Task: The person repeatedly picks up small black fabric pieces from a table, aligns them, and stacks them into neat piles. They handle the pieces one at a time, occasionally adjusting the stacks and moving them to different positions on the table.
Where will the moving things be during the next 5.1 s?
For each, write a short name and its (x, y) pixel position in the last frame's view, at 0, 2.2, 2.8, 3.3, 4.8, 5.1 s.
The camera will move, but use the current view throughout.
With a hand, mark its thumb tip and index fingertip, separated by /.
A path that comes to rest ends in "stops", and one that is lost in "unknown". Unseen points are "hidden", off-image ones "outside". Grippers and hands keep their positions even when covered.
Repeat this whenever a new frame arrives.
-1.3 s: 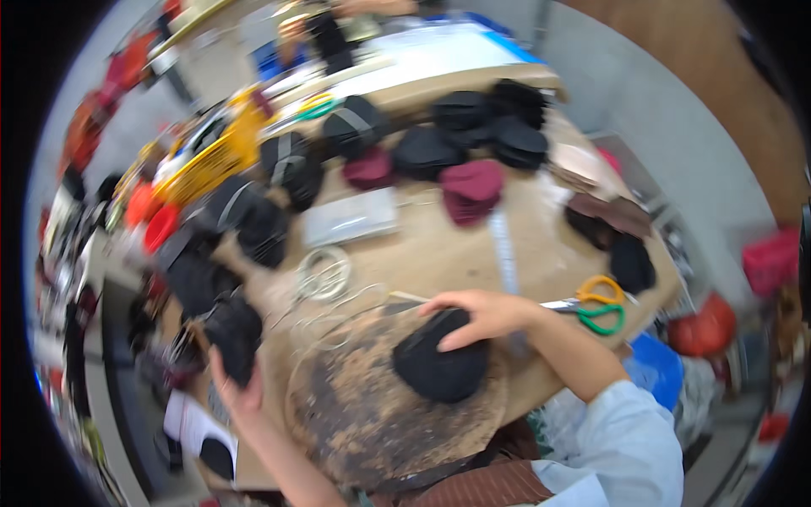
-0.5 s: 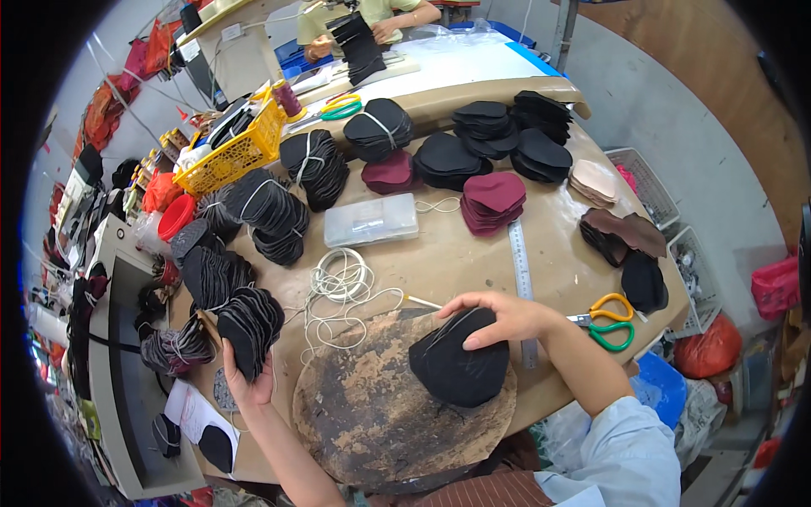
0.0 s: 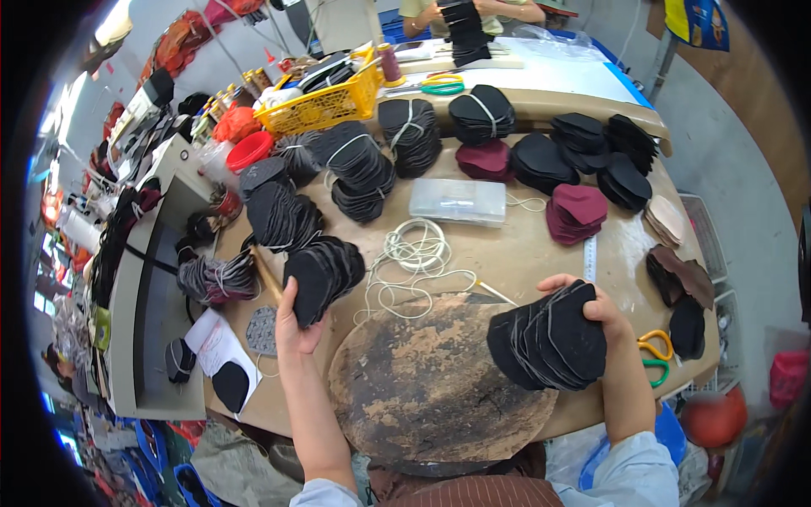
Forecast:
stack of black fabric pieces: (547, 340) (584, 361) stops
stack of black fabric pieces: (323, 276) (336, 285) (342, 280) (340, 283) (369, 282) (365, 282)
tied bundle of black fabric pieces: (351, 153) (351, 153) (351, 155) (354, 116) (374, 216) (374, 216)
left hand: (290, 279)/(305, 272) (344, 275)/(339, 267) (351, 276)/(345, 268) (353, 279)/(345, 270) (384, 281)/(363, 266) (384, 280)/(359, 267)
right hand: (588, 311)/(542, 287) outside (359, 165)/(390, 129) (378, 128)/(381, 103) (401, 103)/(399, 128) (415, 105)/(407, 122)

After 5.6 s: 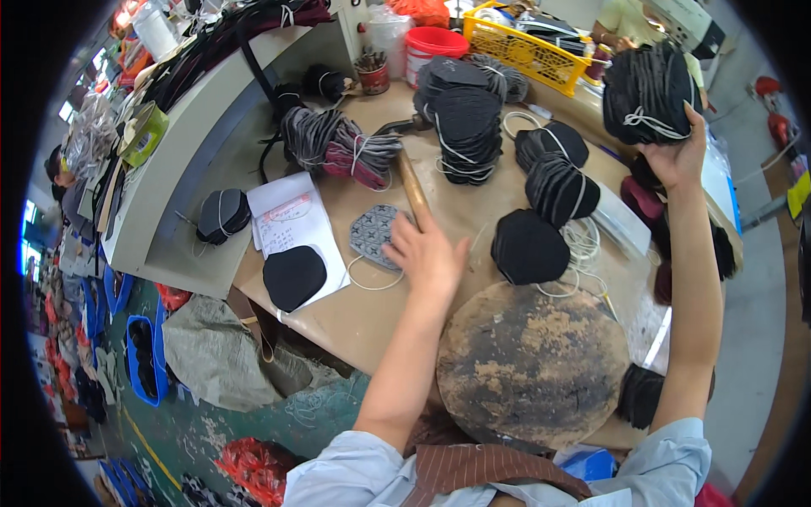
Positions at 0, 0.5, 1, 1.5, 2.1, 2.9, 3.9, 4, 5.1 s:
thick tied bundle of black fabric pieces: (649, 95) (476, 262) (441, 256) stops
grey patterned fabric pieces with black backing: (378, 236) (357, 235) (293, 261) (427, 331) (574, 361) (652, 444) (687, 456) (683, 451) (616, 403)
left hand: (458, 238)/(419, 208) (355, 257)/(346, 227) (281, 295)/(276, 262) (391, 346)/(389, 300) (385, 340)/(395, 327) (334, 273)/(334, 258) (334, 272)/(321, 254) (333, 273)/(317, 254) (427, 344)/(398, 310)
right hand: (684, 105)/(655, 89) (515, 243)/(476, 238) (448, 249)/(462, 222) (454, 352)/(454, 311) (588, 356)/(584, 335) (651, 449)/(664, 427) (697, 453)/(697, 430) (695, 447)/(695, 424) (636, 410)/(640, 387)

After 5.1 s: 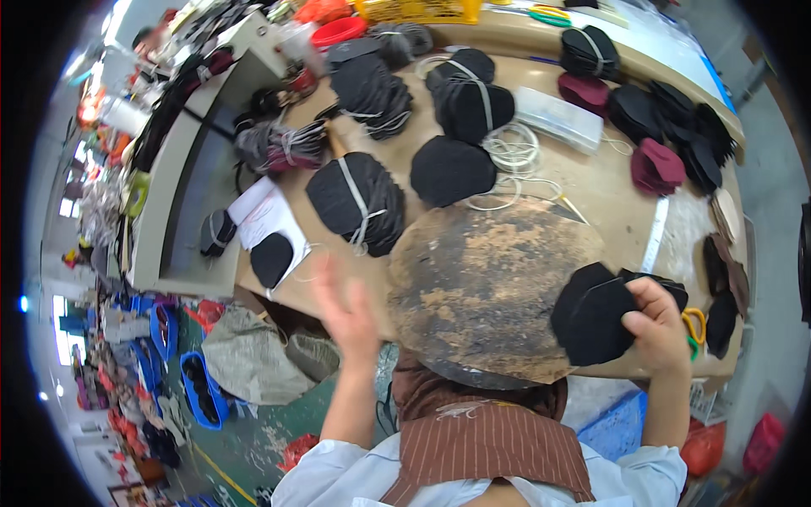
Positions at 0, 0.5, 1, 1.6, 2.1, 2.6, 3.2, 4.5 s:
stack of black fabric pieces: (452, 171) (452, 171) (452, 171) (452, 171) (452, 171) (445, 174) (443, 177) (505, 202)
tied bundle of black fabric pieces: (475, 108) (475, 108) (475, 108) (475, 108) (475, 108) (475, 108) (475, 108) (492, 52)
thick tied bundle of black fabric pieces: (356, 202) (356, 202) (356, 202) (360, 204) (358, 213) (344, 205) (339, 188) (339, 188)
grey patterned fabric pieces with black backing: (594, 314) (302, 264) (256, 223) stops
left hand: (361, 284)/(327, 259) (286, 276)/(280, 263) (299, 215)/(275, 208) (338, 184)/(352, 184) (344, 212)/(346, 194) (315, 195)/(331, 184) (372, 156)/(325, 131) (476, 46)/(464, 56)
right hand: (625, 320)/(624, 290) (550, 343)/(538, 309) (588, 486)/(586, 480) (577, 488)/(582, 476) (558, 379)/(563, 364) (448, 180)/(482, 149) (444, 170)/(465, 165) (521, 207)/(505, 178)

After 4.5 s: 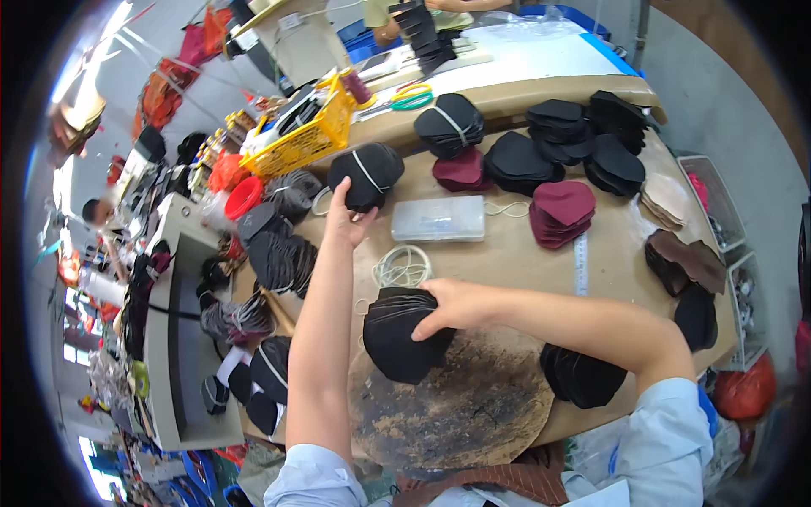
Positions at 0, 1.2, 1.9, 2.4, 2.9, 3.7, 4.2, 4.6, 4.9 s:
stack of black fabric pieces: (407, 335) (572, 303) stops
tied bundle of black fabric pieces: (366, 175) (389, 145) stops
thick tied bundle of black fabric pieces: (271, 368) (297, 363) (281, 362) stops
stack of dark grey foam pieces: (521, 162) (521, 162) (521, 162) (518, 155) (540, 140) (362, 355) (361, 349) (361, 337) (358, 341)
stack of dark grey foam pieces: (613, 167) (613, 167) (613, 167) (607, 162) (663, 172) (475, 309) (453, 299) stops
white elastic loop: hidden hidden hidden hidden (525, 156) (349, 366) (352, 342) (344, 334) (342, 339)
left hand: (350, 177)/(351, 182) (317, 390)/(312, 366) (469, 249)/(477, 220) (537, 175)/(541, 160) (517, 149)/(508, 119) (348, 351)/(369, 322) (367, 373)/(360, 351) (382, 365)/(384, 342) (351, 362)/(350, 344)
right hand: (419, 337)/(408, 304) (587, 279)/(590, 262) (604, 182)/(593, 159) (619, 180)/(597, 152) (677, 178)/(674, 142) (488, 298)/(442, 283) (523, 308)/(499, 275) (662, 399)/(660, 370) (646, 361)/(648, 340)

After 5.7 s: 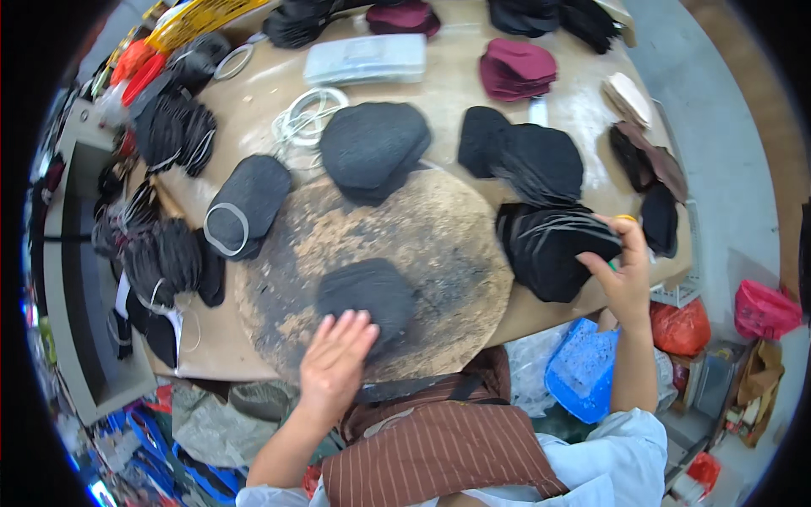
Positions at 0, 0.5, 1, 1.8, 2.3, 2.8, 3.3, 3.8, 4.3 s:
thin stack of dark grey foam pieces: (367, 302) (395, 314) (395, 315) hidden hidden hidden hidden hidden hidden
thin stack of dark grey foam pieces: hidden hidden hidden hidden (376, 125) (415, 319) stops
black fabric piece: (564, 256) (559, 253) (563, 253) (569, 254) (575, 282) (510, 333) (415, 334) (407, 328) (410, 327)
left hand: (358, 351)/(377, 327) (393, 383)/(392, 359) (388, 364)/(361, 325) (276, 205)/(242, 155) (368, 173)/(379, 137) (412, 402)/(404, 354) (409, 402)/(403, 376) (406, 401)/(399, 373) (413, 401)/(403, 368)
right hand: (583, 256)/(605, 222) (595, 247)/(606, 204) (601, 246)/(612, 211) (594, 252)/(605, 231) (596, 273)/(602, 251) (540, 316)/(535, 298) (437, 326)/(435, 308) (433, 319)/(434, 303) (433, 320)/(435, 303)

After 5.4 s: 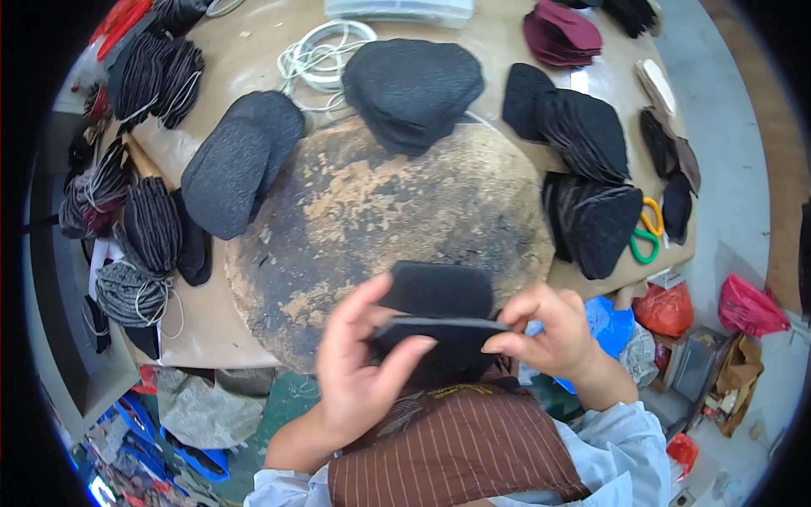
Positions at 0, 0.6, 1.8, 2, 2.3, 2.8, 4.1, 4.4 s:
black fabric piece: (437, 345) (292, 313) stops
black fabric piece: hidden (609, 227) (466, 303) (464, 300) (463, 313) (380, 345) (293, 310) (293, 310)
left hand: (414, 344)/(365, 274) (393, 370)/(388, 341) (425, 387)/(418, 356) (442, 389)/(435, 345) (443, 388)/(434, 336) (348, 342)/(285, 287) (416, 380)/(411, 365) (430, 388)/(420, 350)
right hand: (496, 330)/(517, 312) (624, 239)/(647, 201) (464, 296)/(470, 280) (463, 298)/(469, 281) (475, 305)/(482, 293) (545, 293)/(560, 258) (476, 296)/(479, 277) (472, 295)/(475, 278)

